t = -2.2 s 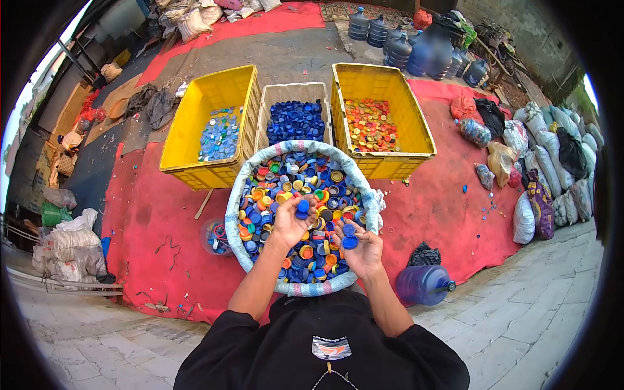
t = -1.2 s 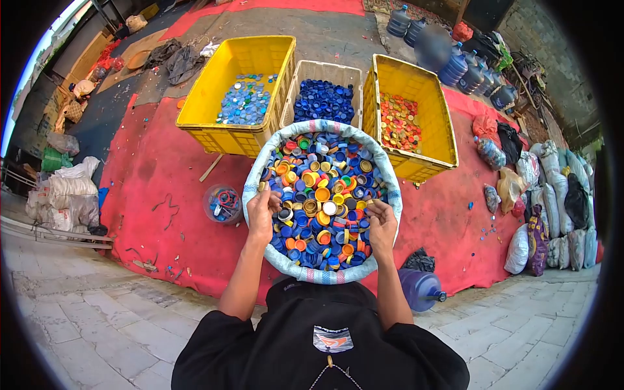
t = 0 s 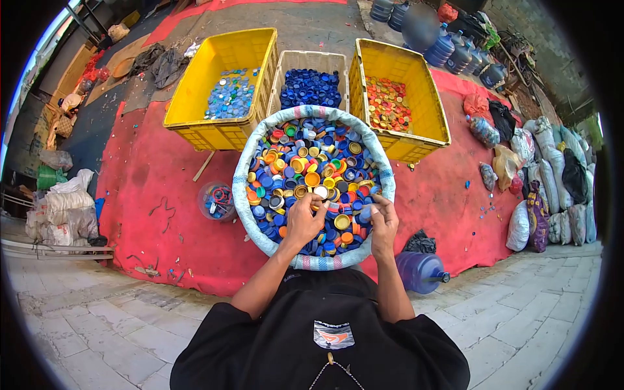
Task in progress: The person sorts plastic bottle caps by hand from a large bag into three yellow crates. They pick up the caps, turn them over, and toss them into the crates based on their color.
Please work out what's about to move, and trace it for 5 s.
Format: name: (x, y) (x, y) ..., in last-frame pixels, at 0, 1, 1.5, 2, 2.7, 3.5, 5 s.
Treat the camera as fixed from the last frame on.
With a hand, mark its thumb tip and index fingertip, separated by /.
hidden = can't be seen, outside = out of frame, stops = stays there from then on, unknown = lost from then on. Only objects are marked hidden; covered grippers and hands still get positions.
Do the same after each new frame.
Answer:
light blue bottle caps: hidden (320, 199) (304, 215) (315, 218) (308, 219) (292, 223) (266, 199)
light blue bottle caps: (369, 212) (387, 214) (371, 199) (354, 184) (320, 204) (310, 210) (301, 197)
left hand: (327, 204)/(320, 200) (314, 197)/(320, 192) (300, 201)/(308, 206) (318, 201)/(326, 202) (305, 201)/(316, 197) (295, 209)/(301, 205) (265, 194)/(270, 190)
right hand: (372, 208)/(373, 195) (375, 208)/(379, 200) (374, 187)/(375, 182) (354, 180)/(353, 179) (316, 210)/(318, 194) (305, 216)/(306, 202) (309, 200)/(300, 184)

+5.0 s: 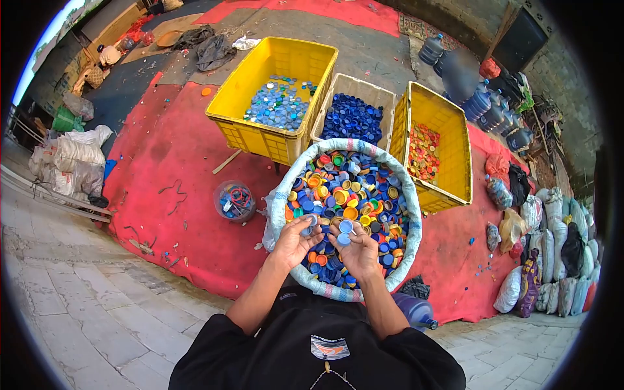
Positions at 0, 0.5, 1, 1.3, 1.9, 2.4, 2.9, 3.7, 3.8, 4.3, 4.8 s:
dark blue bottle caps: hidden hidden hidden hidden hidden (305, 260) hidden hidden hidden hidden (292, 244)
left hand: (310, 220)/(314, 216) (250, 102)/(264, 111) (297, 203)/(291, 201) (315, 212)/(304, 196) (333, 225)/(335, 224) (304, 244)/(307, 251) (312, 239)/(310, 244) (333, 240)/(331, 231) (333, 241)/(330, 232) (328, 234)/(319, 228) (288, 235)/(296, 229)
right hand: (354, 237)/(346, 219) (314, 120)/(308, 116) (373, 236)/(379, 222) (373, 254)/(380, 240) (350, 250)/(360, 232) (332, 210)/(341, 194) (334, 208)/(345, 187) (386, 259)/(378, 247) (383, 259)/(376, 247) (362, 250)/(360, 241) (328, 238)/(331, 224)

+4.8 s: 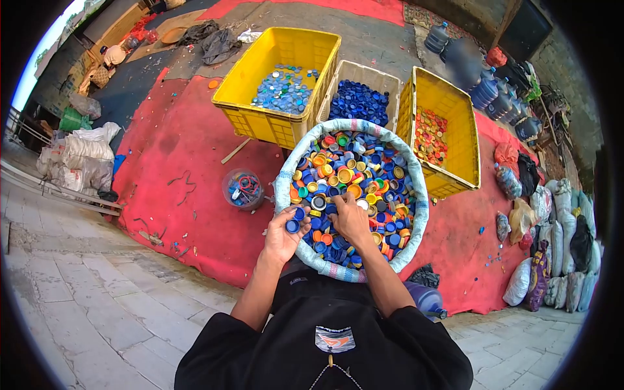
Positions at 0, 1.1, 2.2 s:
dark blue bottle caps: (295, 220) (335, 225) (334, 216)
left hand: (292, 211)/(299, 205) (344, 215)/(349, 211) (344, 218)/(346, 204)
right hand: (332, 215)/(336, 202) (356, 228)/(361, 224) (348, 226)/(355, 210)

